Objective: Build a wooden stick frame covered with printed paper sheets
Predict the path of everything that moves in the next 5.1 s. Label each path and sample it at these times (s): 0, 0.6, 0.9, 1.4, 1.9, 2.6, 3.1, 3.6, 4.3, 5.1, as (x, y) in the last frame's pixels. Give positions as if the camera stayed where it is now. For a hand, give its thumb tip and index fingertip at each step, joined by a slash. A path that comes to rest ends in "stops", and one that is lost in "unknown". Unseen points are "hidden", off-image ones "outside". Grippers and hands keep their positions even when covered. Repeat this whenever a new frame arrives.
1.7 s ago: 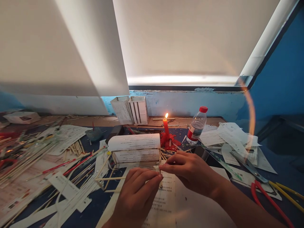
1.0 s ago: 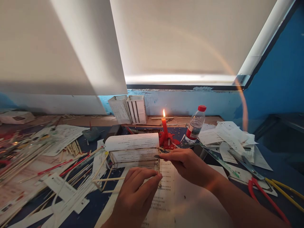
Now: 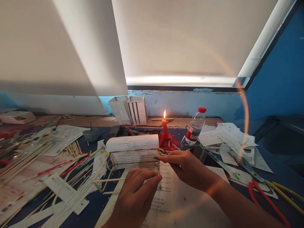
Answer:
red craft knife: (163, 160) (164, 162) (165, 163) (168, 157) (165, 161) (171, 159) (168, 169) (170, 162) (171, 173) (176, 150)
left hand: (155, 182)/(162, 180) (155, 182)/(162, 181) (155, 184)/(162, 183) (155, 182)/(162, 181) (155, 182)/(163, 181) (156, 181)/(163, 181) (155, 180)/(162, 178) (155, 197)/(158, 197) (164, 176)/(166, 179) (163, 178)/(161, 179)
right hand: (170, 162)/(157, 158) (170, 163)/(157, 160) (172, 165)/(158, 163) (173, 160)/(161, 157) (173, 165)/(158, 162) (174, 162)/(162, 157) (171, 172)/(160, 171) (174, 164)/(160, 157) (175, 175)/(160, 173) (179, 168)/(163, 165)

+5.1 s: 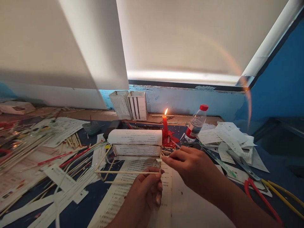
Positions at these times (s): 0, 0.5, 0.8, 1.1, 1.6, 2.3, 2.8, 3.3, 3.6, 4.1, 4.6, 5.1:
red craft knife: (176, 146) (173, 146) (174, 146) (173, 146) (173, 147) (172, 155) (171, 151) (174, 148) (172, 148) (173, 154) (171, 156) (171, 156)
left hand: (162, 173)/(160, 173) (162, 172)/(162, 173) (162, 172)/(161, 173) (162, 172)/(162, 174) (163, 173)/(163, 174) (161, 172)/(162, 180) (161, 174)/(161, 181) (160, 172)/(159, 183) (160, 174)/(160, 178) stops
right hand: (178, 164)/(162, 161) (174, 160)/(158, 158) (172, 160)/(157, 159) (173, 162)/(157, 161) (173, 164)/(158, 161) (173, 174)/(157, 173) (178, 158)/(166, 157) (175, 164)/(163, 164) (179, 153)/(166, 151) (174, 155)/(162, 149) (173, 159)/(161, 153) (174, 157)/(162, 151)

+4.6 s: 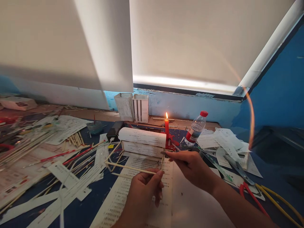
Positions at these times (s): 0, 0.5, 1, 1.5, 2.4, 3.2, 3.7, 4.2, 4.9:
red craft knife: (174, 157) (173, 157) (177, 156) (173, 157) (170, 169) (174, 154) (168, 164) (166, 167) (175, 154)
left hand: (163, 170)/(161, 176) (165, 171)/(161, 178) (165, 172)/(162, 178) (165, 171)/(162, 178) (165, 170)/(162, 178) (163, 171)/(159, 178) (161, 170)/(158, 176) (161, 170)/(158, 178) (163, 174)/(158, 182)
right hand: (175, 160)/(165, 154) (176, 158)/(165, 152) (176, 157)/(166, 150) (174, 159)/(164, 152) (173, 171)/(161, 163) (174, 159)/(167, 151) (169, 167)/(161, 160) (169, 173)/(161, 163) (175, 160)/(170, 155)

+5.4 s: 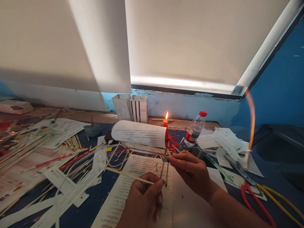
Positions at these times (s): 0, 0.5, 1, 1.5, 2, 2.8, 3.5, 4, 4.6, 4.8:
wooden stick frame with printed paper cover: (139, 149) (133, 154) (133, 160) (132, 161) (136, 157) (133, 157) (136, 157) (135, 156) (138, 152) (138, 152)
red craft knife: (174, 161) (173, 167) (168, 165) (166, 166) (165, 167) (166, 165) (169, 167) (165, 166) stops
left hand: (165, 178)/(158, 186) (165, 175)/(161, 182) (167, 176)/(166, 179) (165, 176)/(165, 179) (165, 178)/(165, 182) (164, 177)/(164, 179) (157, 181)/(164, 181) stops
right hand: (175, 164)/(168, 160) (174, 174)/(165, 167) (170, 167)/(159, 166) (168, 167)/(160, 176) (169, 170)/(162, 179) (170, 165)/(162, 174) (170, 168)/(166, 179) (171, 169)/(169, 178) stops

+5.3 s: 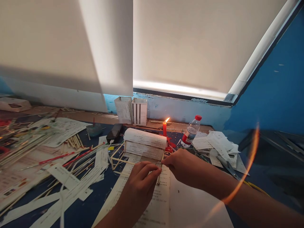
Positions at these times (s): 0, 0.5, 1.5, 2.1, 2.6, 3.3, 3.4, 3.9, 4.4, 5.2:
red craft knife: (164, 163) (165, 164) (167, 163) (169, 162) (167, 165) (168, 164) (168, 165) (170, 162) (168, 165) (170, 154)
left hand: (157, 174)/(163, 172) (156, 174)/(163, 172) (157, 174)/(163, 172) (156, 174)/(163, 172) (156, 175)/(163, 171) (157, 175)/(163, 173) (157, 175)/(163, 173) (157, 175)/(163, 173) (157, 174)/(164, 172) (162, 169)/(162, 165)
right hand: (170, 167)/(168, 176) (171, 166)/(171, 176) (173, 166)/(168, 176) (171, 164)/(166, 174) (169, 166)/(165, 176) (170, 165)/(165, 173) (169, 168)/(164, 177) (172, 164)/(165, 172) (170, 168)/(166, 179) (166, 158)/(161, 149)

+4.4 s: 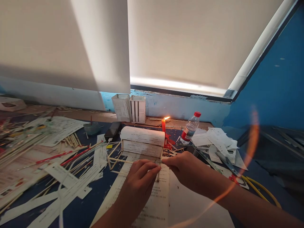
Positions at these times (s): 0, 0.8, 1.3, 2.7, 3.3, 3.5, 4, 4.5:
red craft knife: (166, 163) (169, 151) (170, 158) (171, 153) (167, 156) (166, 157) (166, 163) (168, 158)
left hand: (156, 172)/(162, 170) (160, 167)/(161, 163) (159, 163)/(158, 162) (158, 154)/(153, 165) (158, 155)/(153, 163) (151, 154)/(149, 154) (149, 170)/(152, 167) (152, 176)/(151, 179)
right hand: (169, 166)/(165, 177) (165, 155)/(160, 147) (162, 159)/(157, 158) (167, 156)/(163, 153) (165, 159)/(158, 153) (165, 160)/(158, 153) (164, 165)/(155, 160) (166, 160)/(157, 156)

